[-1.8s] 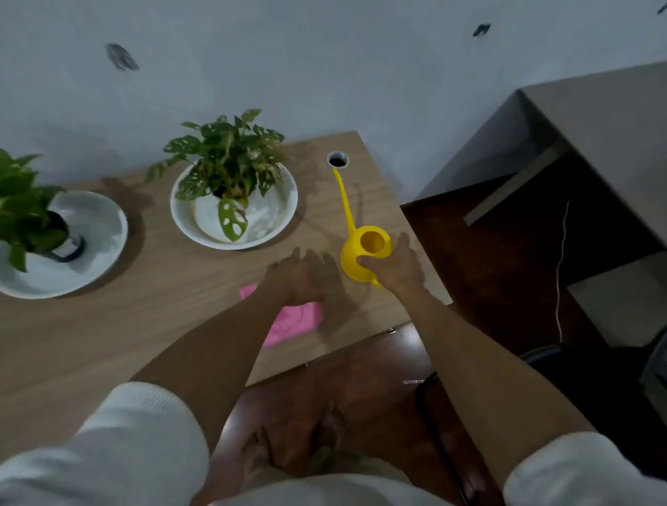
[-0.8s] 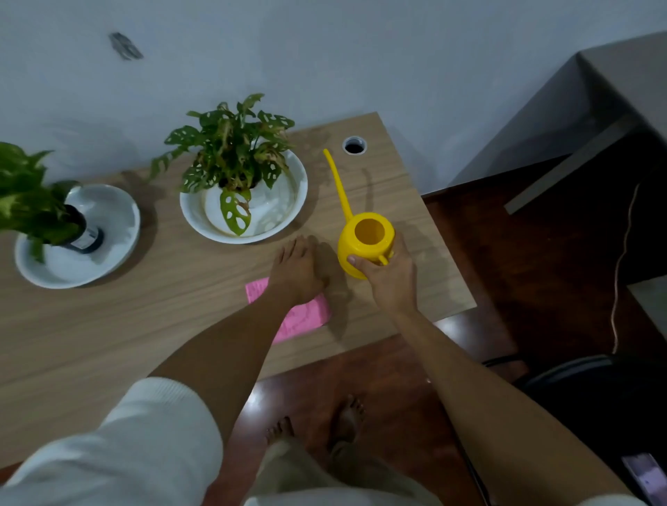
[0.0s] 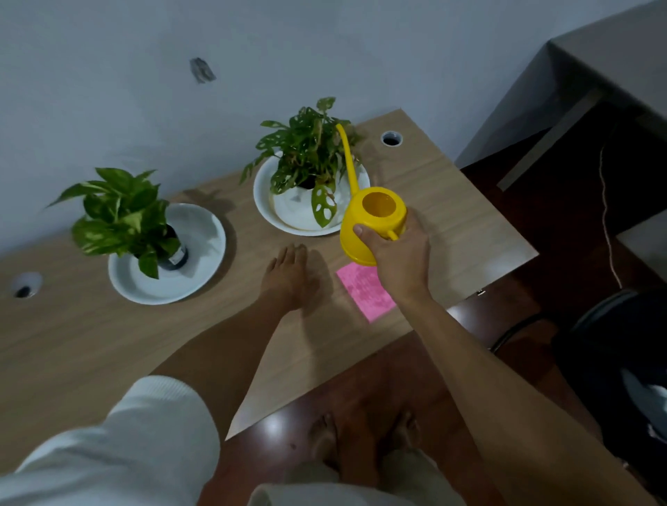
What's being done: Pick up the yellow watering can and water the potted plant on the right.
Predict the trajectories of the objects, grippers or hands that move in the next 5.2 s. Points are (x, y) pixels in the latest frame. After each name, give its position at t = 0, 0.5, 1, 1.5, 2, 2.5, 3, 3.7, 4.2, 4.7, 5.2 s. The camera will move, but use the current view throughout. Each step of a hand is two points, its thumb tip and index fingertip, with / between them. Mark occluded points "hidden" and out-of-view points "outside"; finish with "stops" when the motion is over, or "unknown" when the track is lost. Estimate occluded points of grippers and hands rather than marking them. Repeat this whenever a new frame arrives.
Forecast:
yellow watering can: (373, 222) (348, 224) (336, 223) (334, 226) (335, 219) (338, 217) (332, 219) (349, 192) (329, 206) (361, 212) (339, 195)
right hand: (355, 226)/(385, 210) (333, 220)/(364, 208) (320, 211)/(350, 204) (317, 209)/(350, 205) (316, 200)/(353, 198) (321, 197)/(355, 197) (317, 199)/(350, 198) (328, 167)/(365, 167) (311, 185)/(346, 186) (345, 191)/(378, 191) (323, 172)/(356, 166)

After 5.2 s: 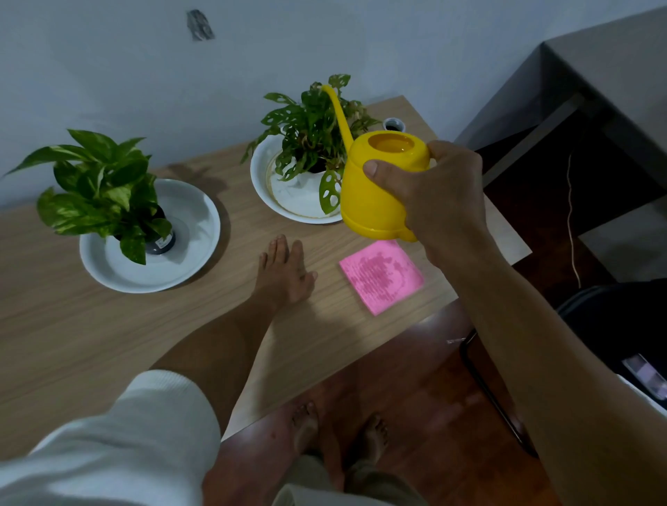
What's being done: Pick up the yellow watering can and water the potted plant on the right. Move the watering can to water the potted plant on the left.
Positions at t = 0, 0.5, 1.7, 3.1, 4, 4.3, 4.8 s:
yellow watering can: (382, 184) (386, 213) (384, 211) (375, 225) (245, 204) (200, 266) (184, 283)
left hand: (314, 271)/(296, 240) (314, 272)/(296, 241) (314, 271)/(295, 241) (294, 289)/(274, 258) (201, 322)/(163, 300) (188, 342)/(151, 321) (189, 346)/(151, 325)
right hand: (367, 157)/(399, 153) (370, 192)/(401, 191) (369, 187)/(398, 186) (362, 206)/(385, 208) (225, 198)/(259, 181) (172, 263)/(203, 236) (143, 276)/(182, 241)

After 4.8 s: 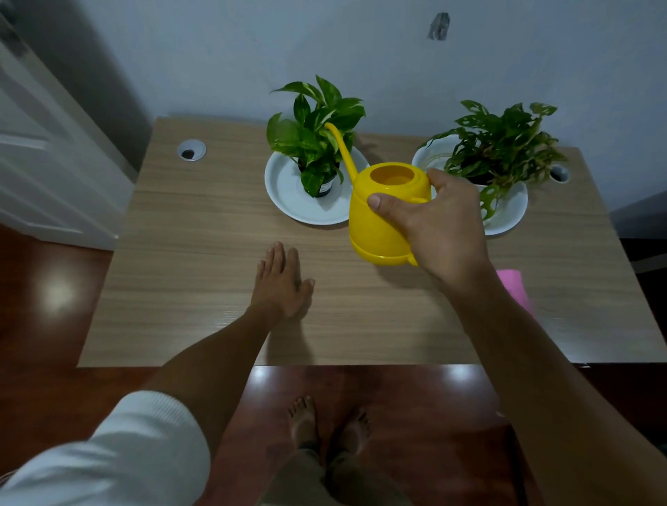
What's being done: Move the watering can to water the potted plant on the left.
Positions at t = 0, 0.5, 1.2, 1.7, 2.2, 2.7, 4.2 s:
yellow watering can: (389, 212) (385, 215) (392, 204) (391, 219) (391, 219) (390, 219) (421, 238)
left hand: (311, 277)/(289, 247) (310, 277)/(289, 247) (325, 277)/(304, 245) (324, 279)/(304, 247) (325, 278)/(304, 246) (325, 279)/(305, 246) (338, 283)/(316, 250)
right hand: (373, 192)/(399, 181) (369, 191)/(398, 178) (373, 182)/(403, 170) (374, 196)/(402, 181) (369, 196)/(397, 189) (371, 197)/(396, 185) (413, 231)/(433, 224)

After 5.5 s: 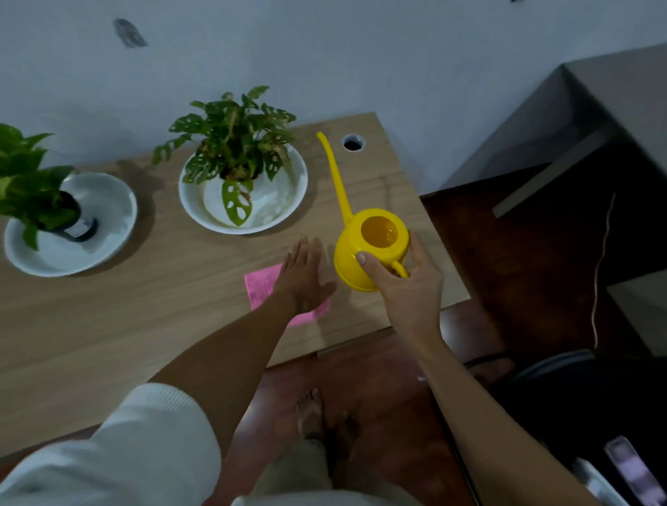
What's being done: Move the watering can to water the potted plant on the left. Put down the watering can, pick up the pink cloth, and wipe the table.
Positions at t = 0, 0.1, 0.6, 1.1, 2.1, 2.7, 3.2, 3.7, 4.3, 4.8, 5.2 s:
yellow watering can: (371, 247) (380, 250) (395, 255) (397, 252) stops
pink cloth: (281, 296) (281, 296) (281, 296) (281, 296) (290, 292) (255, 279) (252, 256) (220, 264) (171, 227) (162, 203) (164, 220)
left hand: (338, 283)/(315, 239) (344, 283)/(322, 241) (362, 286)/(347, 242) (360, 289)/(347, 243) (263, 283)/(266, 265) (220, 270)/(221, 272) (207, 261)/(205, 251) (127, 300)/(107, 273) (125, 302)/(99, 276) stops
right hand: (360, 252)/(385, 229) (370, 254)/(397, 232) (389, 256)/(410, 239) (392, 253)/(416, 235) (313, 268)/(300, 245) (276, 247)/(277, 247) (283, 246)/(293, 231) (194, 270)/(225, 248) (156, 248)/(167, 223) (149, 218)/(158, 196) (147, 236)/(158, 214)

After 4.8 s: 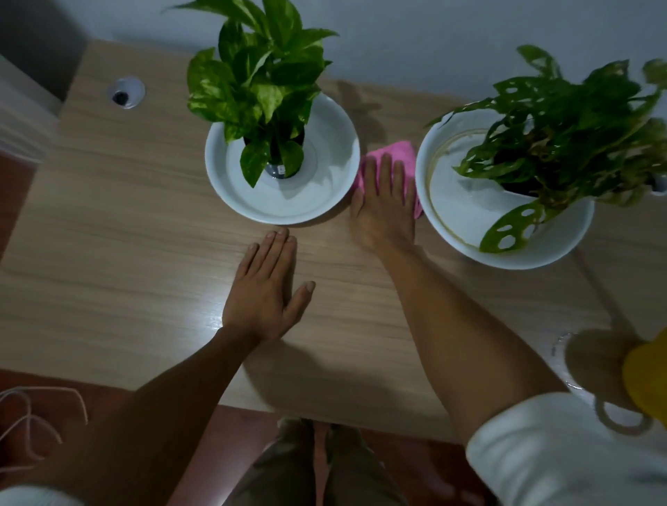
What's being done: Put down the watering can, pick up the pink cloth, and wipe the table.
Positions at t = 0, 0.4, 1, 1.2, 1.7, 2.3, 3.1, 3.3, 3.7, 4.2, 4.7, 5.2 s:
pink cloth: (389, 177) (383, 202) (381, 199) (383, 172) (361, 226) (312, 257) (316, 267) (412, 263) (358, 306) (366, 342) (306, 307) (206, 232)
left hand: (305, 281)/(287, 236) (302, 281)/(283, 238) (302, 281)/(283, 237) (303, 281)/(284, 236) (297, 279)/(284, 238) (221, 275)/(207, 239) (220, 271)/(208, 236) (221, 270)/(208, 236) (220, 271)/(207, 237) (263, 327)/(250, 288) (232, 308)/(226, 275) (127, 253)/(119, 220)
right hand: (360, 187)/(375, 159) (354, 211)/(367, 183) (353, 209)/(363, 182) (355, 184)/(367, 156) (332, 237)/(344, 208) (280, 267)/(296, 235) (287, 287)/(285, 252) (385, 258)/(402, 230) (328, 328)/(329, 292) (344, 373)/(334, 335) (282, 342)/(277, 304) (175, 258)/(187, 225)

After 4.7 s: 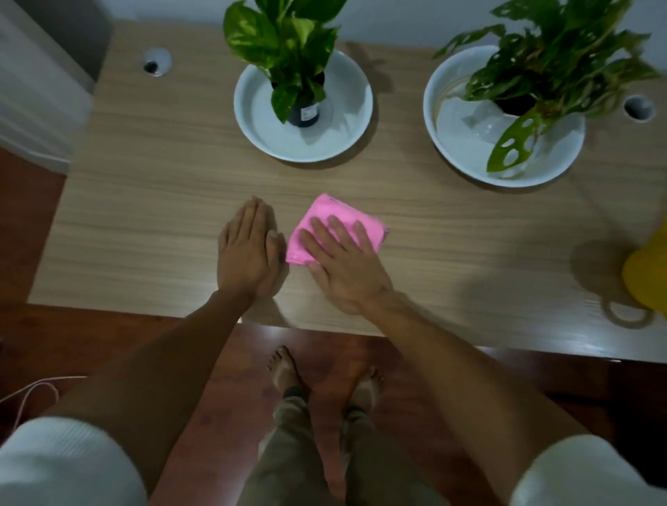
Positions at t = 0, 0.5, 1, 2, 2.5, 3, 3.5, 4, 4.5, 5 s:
pink cloth: (335, 233) (239, 174) (201, 120) (241, 185) (228, 227) (244, 259) (312, 266) (421, 270) (495, 260) (345, 277)
left hand: (270, 233)/(260, 209) (171, 193)/(160, 166) (167, 192)/(153, 165) (161, 199)/(152, 170) (147, 240)/(138, 211) (161, 237)/(155, 209) (248, 237)/(241, 209) (345, 253)/(338, 224) (376, 255)/(364, 225) (244, 255)/(230, 225)
right hand: (316, 263)/(308, 231) (214, 197)/(221, 170) (180, 133)/(190, 109) (221, 209)/(222, 184) (209, 252)/(200, 222) (227, 288)/(213, 258) (294, 295)/(283, 262) (403, 296)/(392, 263) (473, 284)/(460, 253) (337, 308)/(315, 281)

